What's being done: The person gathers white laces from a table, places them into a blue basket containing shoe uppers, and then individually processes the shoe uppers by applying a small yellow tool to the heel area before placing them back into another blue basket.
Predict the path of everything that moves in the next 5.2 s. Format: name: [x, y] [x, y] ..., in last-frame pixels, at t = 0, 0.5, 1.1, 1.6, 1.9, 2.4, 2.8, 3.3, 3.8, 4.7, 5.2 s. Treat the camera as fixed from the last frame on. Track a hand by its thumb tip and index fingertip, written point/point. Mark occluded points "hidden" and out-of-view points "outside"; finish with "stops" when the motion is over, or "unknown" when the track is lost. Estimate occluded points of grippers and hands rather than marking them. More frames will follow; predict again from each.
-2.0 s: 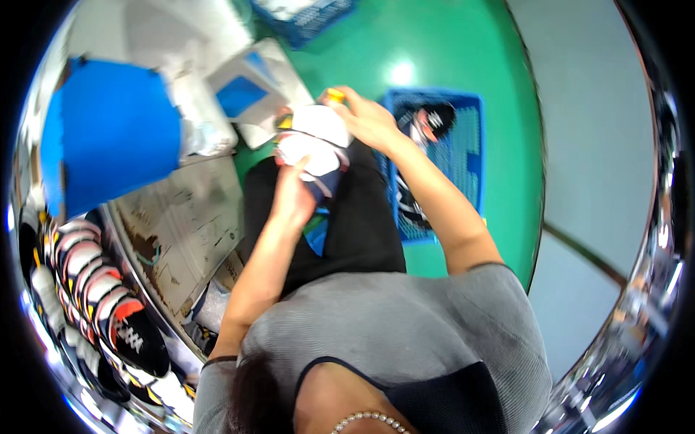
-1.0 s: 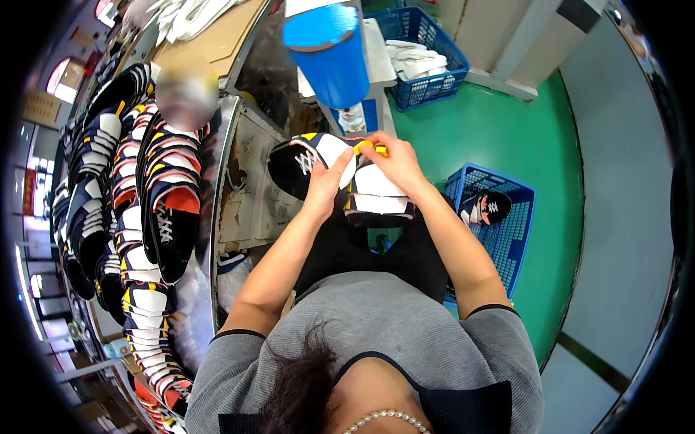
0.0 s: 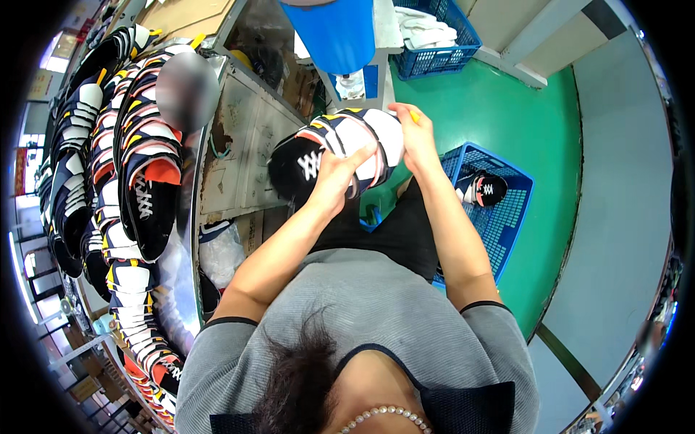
stack of black, white and orange shoe uppers: [337, 152] [303, 108] [277, 139] [274, 113] [302, 102] [257, 174] [147, 275] [151, 255] [154, 245] stops
stack of black, white and orange shoe uppers: [483, 190] [483, 190] [483, 190] [483, 190] [483, 190] [483, 190] [483, 190] [483, 190] [483, 190] [483, 190] [468, 185]
stack of shoe uppers with yellow heel tabs: [476, 268] [476, 268] [476, 268] [476, 268] [476, 268] [476, 268] [476, 268] [476, 268] [476, 268] [469, 263] [451, 273]
left hand: [368, 149]/[365, 138] [337, 105]/[330, 95] [304, 126]/[297, 117] [321, 105]/[305, 91] [324, 90]/[323, 82] [265, 156]/[266, 146] [151, 217]/[135, 231] [178, 221]/[158, 223] [310, 225]/[304, 206] [472, 180]/[482, 189] [449, 197]/[455, 196]
right hand: [404, 106]/[399, 106] [362, 96]/[361, 98] [421, 80]/[416, 93] [358, 89]/[359, 92] [363, 81]/[364, 85] [375, 98]/[374, 101] [211, 187]/[204, 157] [178, 197]/[152, 155] [326, 168]/[334, 144] [460, 270]/[476, 294] [451, 279]/[449, 298]

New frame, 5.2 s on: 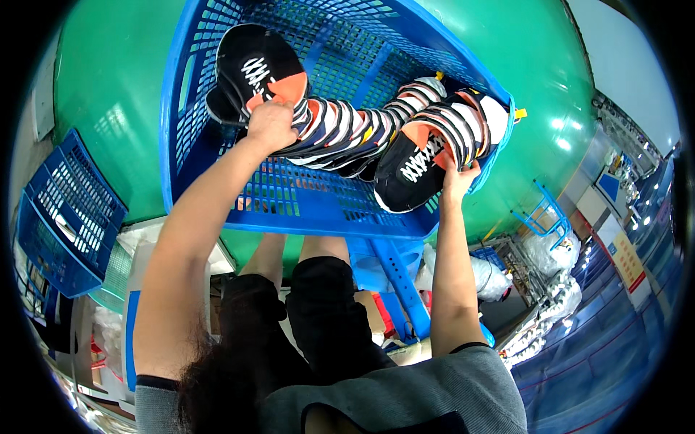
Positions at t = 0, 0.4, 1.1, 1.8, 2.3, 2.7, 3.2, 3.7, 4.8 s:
stack of black, white and orange shoe uppers: [263, 82] [259, 84] [220, 166] [325, 401] [350, 415] outside outside [277, 428] [266, 421]
stack of black, white and orange shoe uppers: [324, 128] [323, 129] [336, 167] [310, 383] [361, 410] stops
stack of black, white and orange shoe uppers: [364, 128] [364, 127] [377, 154] [298, 396] outside outside [340, 431] [345, 427] [345, 427]
stack of shoe uppers with yellow heel tabs: [437, 150] [432, 158] [437, 181] [486, 213] stops
left hand: [290, 133]/[287, 111] [291, 160]/[287, 103] [301, 235]/[285, 184] [334, 417]/[319, 396] [345, 431]/[336, 416] outside outside outside outside/[247, 431]
right hand: [446, 154]/[472, 159] [444, 167]/[459, 159] [463, 178]/[488, 163] [306, 351]/[302, 335] [341, 421]/[317, 411] outside outside outside outside/[241, 431]

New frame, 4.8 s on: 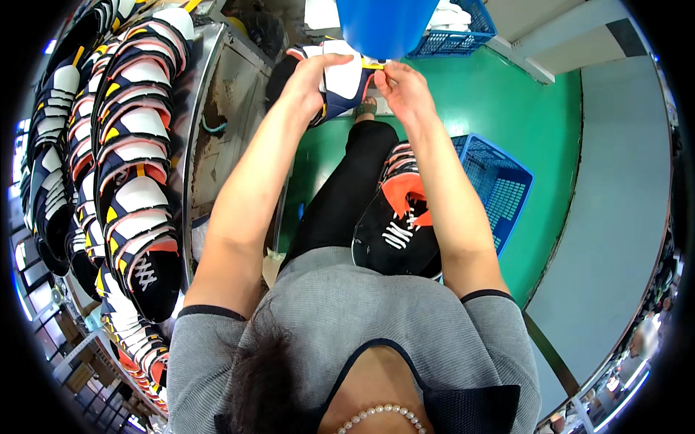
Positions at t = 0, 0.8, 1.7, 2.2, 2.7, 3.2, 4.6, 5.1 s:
stack of black, white and orange shoe uppers: [323, 85] [56, 95] [110, 16] stops
stack of black, white and orange shoe uppers: [400, 226] [406, 213] [356, 137] [342, 110] [364, 122] [308, 98] [75, 85] [63, 107]
stack of black, white and orange shoe uppers: [402, 161] [402, 161] [402, 161] [402, 161] [402, 161] [402, 161] [415, 193] [435, 172]
right hand: [388, 60]/[384, 64] [419, 186]/[424, 150] [419, 116]/[443, 94] [369, 86]/[376, 84] [410, 59]/[406, 69] [378, 85]/[373, 83] [447, 159]/[458, 128] [456, 158]/[493, 136]

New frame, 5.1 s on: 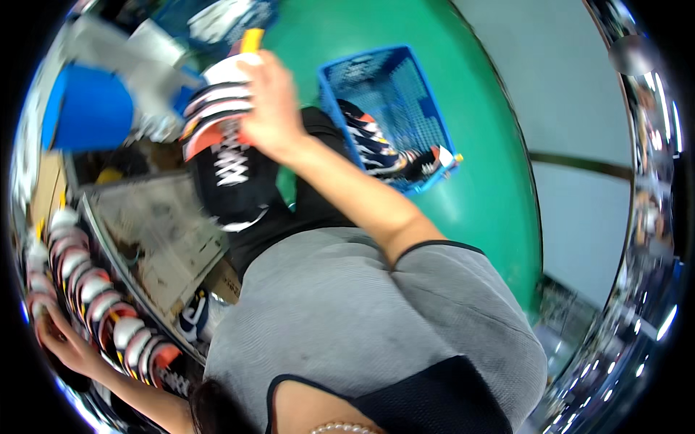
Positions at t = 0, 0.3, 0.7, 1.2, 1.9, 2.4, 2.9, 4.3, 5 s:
stack of black, white and orange shoe uppers: [230, 141] [193, 136] [229, 128] [157, 167] [153, 149] [183, 135] [144, 189] [113, 201] [132, 213]
left hand: [49, 309]/[42, 304] [160, 143]/[189, 128] [199, 158]/[209, 145] [149, 146]/[150, 141] [144, 134]/[144, 130] [115, 164]/[124, 152] [166, 162]/[168, 155] [141, 155]/[129, 155] [133, 181]/[133, 172]
right hand: [250, 109]/[245, 65] [207, 141]/[211, 78] [270, 74]/[265, 70] [158, 143]/[167, 122] [157, 120]/[161, 111] [186, 62]/[195, 71] [228, 57]/[225, 54] [156, 122]/[163, 118] [189, 92]/[190, 96]

